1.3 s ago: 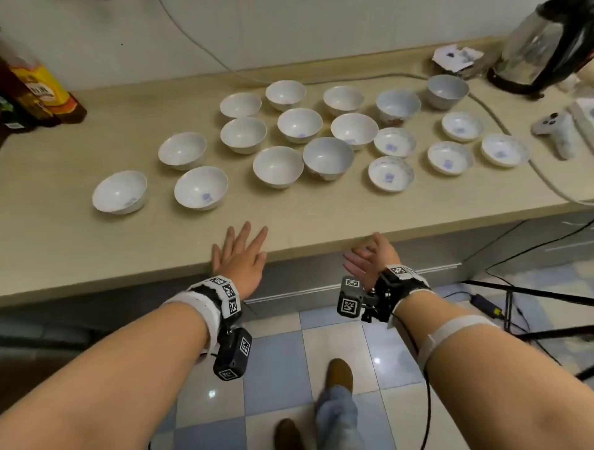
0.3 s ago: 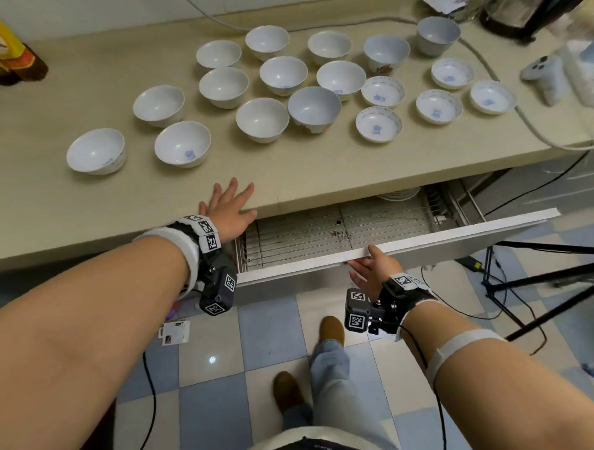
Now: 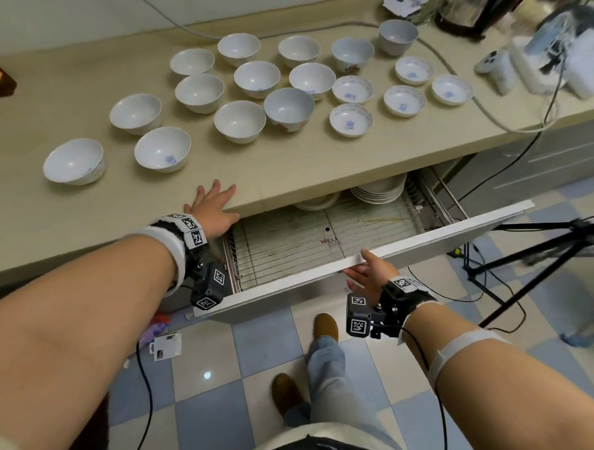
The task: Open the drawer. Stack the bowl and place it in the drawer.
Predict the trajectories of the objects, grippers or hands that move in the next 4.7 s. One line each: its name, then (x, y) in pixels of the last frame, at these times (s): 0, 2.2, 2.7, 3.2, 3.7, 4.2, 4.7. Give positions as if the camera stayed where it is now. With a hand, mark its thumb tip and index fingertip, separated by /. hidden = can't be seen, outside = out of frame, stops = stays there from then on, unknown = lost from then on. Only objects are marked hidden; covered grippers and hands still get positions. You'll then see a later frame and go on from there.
wire rack drawer with white front: (348, 243) (334, 260) stops
white bowl: (74, 161) (74, 161) (74, 161) (73, 163) (98, 160) (101, 166) (157, 195)
white bowl with blue motif: (162, 149) (49, 151) (74, 157) (78, 159) (103, 157) (110, 166) (161, 193)
white bowl: (135, 113) (135, 113) (135, 113) (135, 113) (104, 116) (101, 159) (155, 187)
white bowl: (239, 122) hidden hidden (134, 110) (100, 105) (92, 147) (120, 179)
left hand: (237, 215)/(233, 185) (31, 178)/(41, 165) (39, 173)/(60, 166) (53, 179)/(57, 162) (79, 170)/(85, 159) (90, 161)/(86, 161) (106, 196)/(103, 177)

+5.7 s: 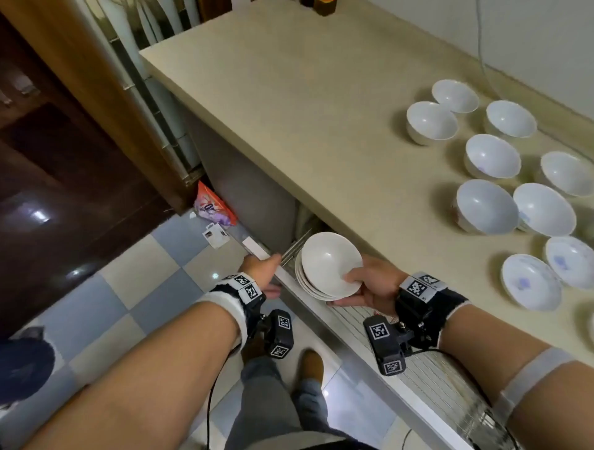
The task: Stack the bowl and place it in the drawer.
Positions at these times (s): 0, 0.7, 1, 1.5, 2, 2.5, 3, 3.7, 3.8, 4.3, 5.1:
white bowl: (331, 264) (307, 291) (300, 286) (293, 282) (294, 277) stops
pale blue bowl: (486, 207) (486, 207) (486, 207) (486, 207) (486, 207) (486, 207) (477, 210) (573, 194) (573, 199) (561, 205) (562, 190)
white bowl: (432, 122) (432, 122) (432, 122) (432, 122) (432, 122) (432, 122) (432, 122) (462, 111) (489, 109) (497, 148) (488, 161)
white bowl with blue motif: (492, 157) (492, 157) (492, 157) (492, 157) (492, 157) (492, 157) (492, 157) (492, 157) (492, 157) (492, 157) (481, 170)
white bowl with blue motif: (544, 210) (544, 210) (544, 210) (544, 210) (544, 210) (544, 210) (544, 210) (544, 210) (544, 210) (544, 210) (545, 196)
left hand: (283, 257)/(274, 265) (263, 277)/(250, 272) (260, 279)/(247, 273) (266, 277)/(253, 275) (282, 199)/(280, 192) (409, 172)/(410, 173) (418, 128)/(408, 136) (438, 108)/(444, 100) (462, 107)/(470, 96) (479, 149)/(482, 137) (479, 162)/(475, 148)
right hand: (343, 282)/(331, 261) (322, 305)/(318, 286) (312, 297)/(309, 280) (308, 285)/(311, 288) (333, 259)/(319, 259) (487, 231)/(485, 237) (492, 230)/(493, 230) (578, 221)/outside (575, 221)/(593, 220) (570, 227)/(582, 231) (570, 213)/(577, 214)

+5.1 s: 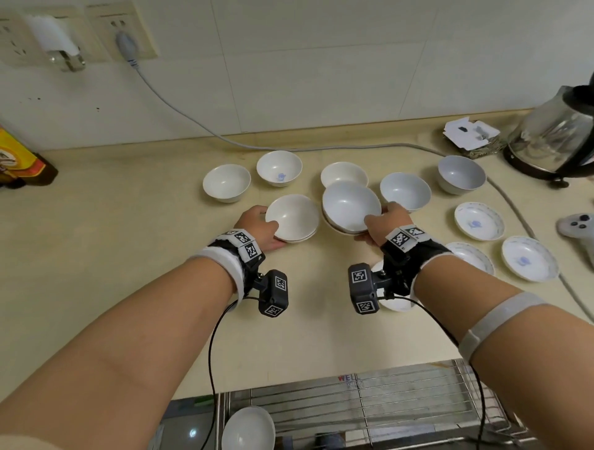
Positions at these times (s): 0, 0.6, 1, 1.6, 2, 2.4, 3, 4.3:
pale blue bowl: (351, 205) (294, 220) (295, 223) (267, 297) (257, 408) (295, 434) (309, 423) (300, 414)
white bowl: (292, 216) (294, 240) (297, 241) hidden hidden hidden hidden hidden
white bowl with blue motif: (294, 226) (294, 246) (297, 246) hidden hidden hidden hidden hidden
white bowl with blue motif: (346, 217) (290, 234) (293, 236) hidden hidden hidden hidden hidden
left hand: (286, 232)/(275, 215) (267, 213)/(272, 227) (279, 243)/(278, 226) (251, 316)/(244, 295) outside outside outside (250, 406)/(245, 412)
right hand: (369, 222)/(373, 212) (314, 224)/(315, 215) (307, 236)/(312, 233) (297, 309)/(274, 294) (300, 429)/(265, 412) outside/(295, 438) (335, 438)/(319, 418) (321, 408)/(312, 409)

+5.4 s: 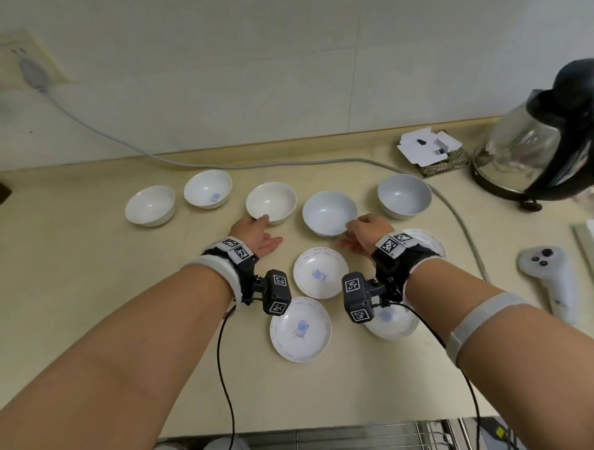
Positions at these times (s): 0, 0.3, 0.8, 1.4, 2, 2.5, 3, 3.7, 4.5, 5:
white bowl: (150, 206) (150, 206) (150, 206) (150, 206) (152, 211) (164, 248) (169, 247) (186, 350) outside hidden
white bowl with blue motif: (208, 189) (208, 189) (208, 189) (208, 189) (205, 192) (160, 234) (167, 237) (147, 345) outside hidden
white bowl: (271, 202) (275, 202) (137, 183) (147, 201) (150, 202) (167, 241) (172, 242) (189, 341) outside hidden
pale blue bowl: (329, 213) (329, 211) (228, 171) (206, 182) (205, 181) (159, 219) (161, 224) (139, 330) outside outside
left hand: (270, 218)/(264, 224) (261, 220)/(262, 211) (126, 208)/(128, 197) (128, 218)/(134, 207) (130, 221)/(135, 203) (142, 241)/(151, 232) (149, 243)/(153, 231) (106, 370)/(113, 332) outside outside
right hand: (349, 227)/(351, 224) (346, 223)/(348, 215) (245, 185)/(249, 171) (216, 192)/(222, 180) (215, 193)/(219, 187) (175, 219)/(174, 212) (169, 221)/(180, 211) (154, 342)/(161, 320) outside outside

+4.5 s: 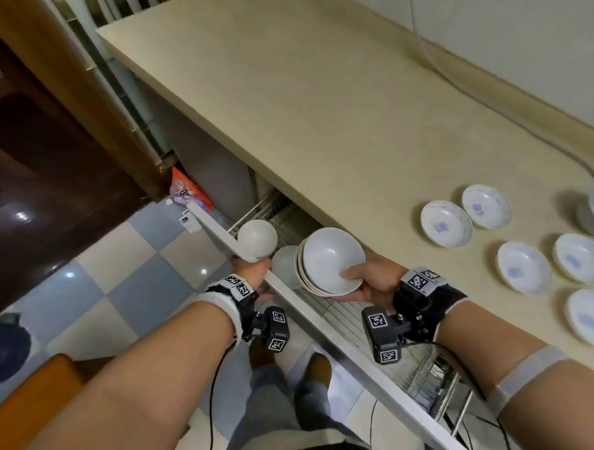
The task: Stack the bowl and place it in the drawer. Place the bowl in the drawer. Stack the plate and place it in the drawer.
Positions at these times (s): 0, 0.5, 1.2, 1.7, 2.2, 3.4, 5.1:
pale blue bowl: (333, 261) (344, 306) (317, 310) stops
grey-blue bowl: (588, 212) (588, 212) (588, 212) (588, 212) (588, 212) outside (321, 302)
left hand: (274, 264)/(265, 264) (264, 277)/(260, 271) (262, 277)/(252, 273) (267, 271)/(247, 274) (344, 207)/(345, 209) (444, 183)/(434, 181) (279, 289)/(274, 292)
right hand: (341, 280)/(330, 259) (356, 319)/(357, 309) (331, 316)/(329, 299) (338, 301)/(342, 296) (375, 251)/(359, 249) outside (342, 309)/(341, 309)

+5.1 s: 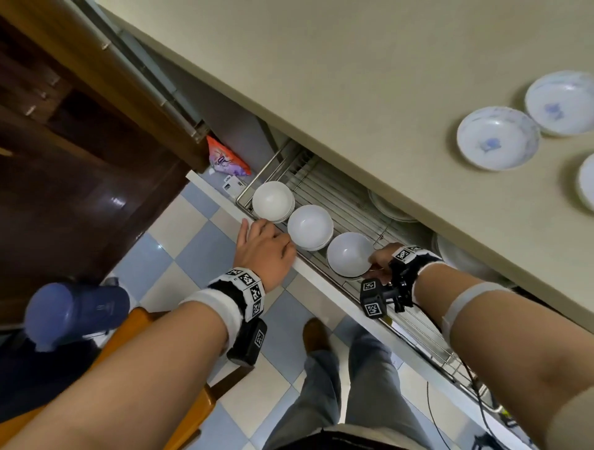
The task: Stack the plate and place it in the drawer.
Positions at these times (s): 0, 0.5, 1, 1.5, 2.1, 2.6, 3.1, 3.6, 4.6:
small blue-patterned plate: (497, 138) (497, 138) (500, 142) (586, 90) (577, 107) outside outside outside (444, 207)
small blue-patterned plate: (562, 103) (562, 103) (562, 103) (562, 103) (571, 115) outside hidden hidden (436, 215)
small blue-patterned plate: (587, 181) (587, 181) (593, 182) outside outside outside outside outside (428, 216)
small blue-patterned plate: outside outside outside outside outside outside outside outside (434, 228)
left hand: (290, 241)/(290, 245) (394, 181)/(399, 158) (511, 185)/(502, 100) (593, 127)/outside (578, 144)/(590, 58) outside outside outside (419, 248)/(394, 188)
right hand: (370, 259)/(372, 259) (461, 209)/(453, 199) (592, 213)/outside outside outside outside outside outside (469, 225)/(454, 206)

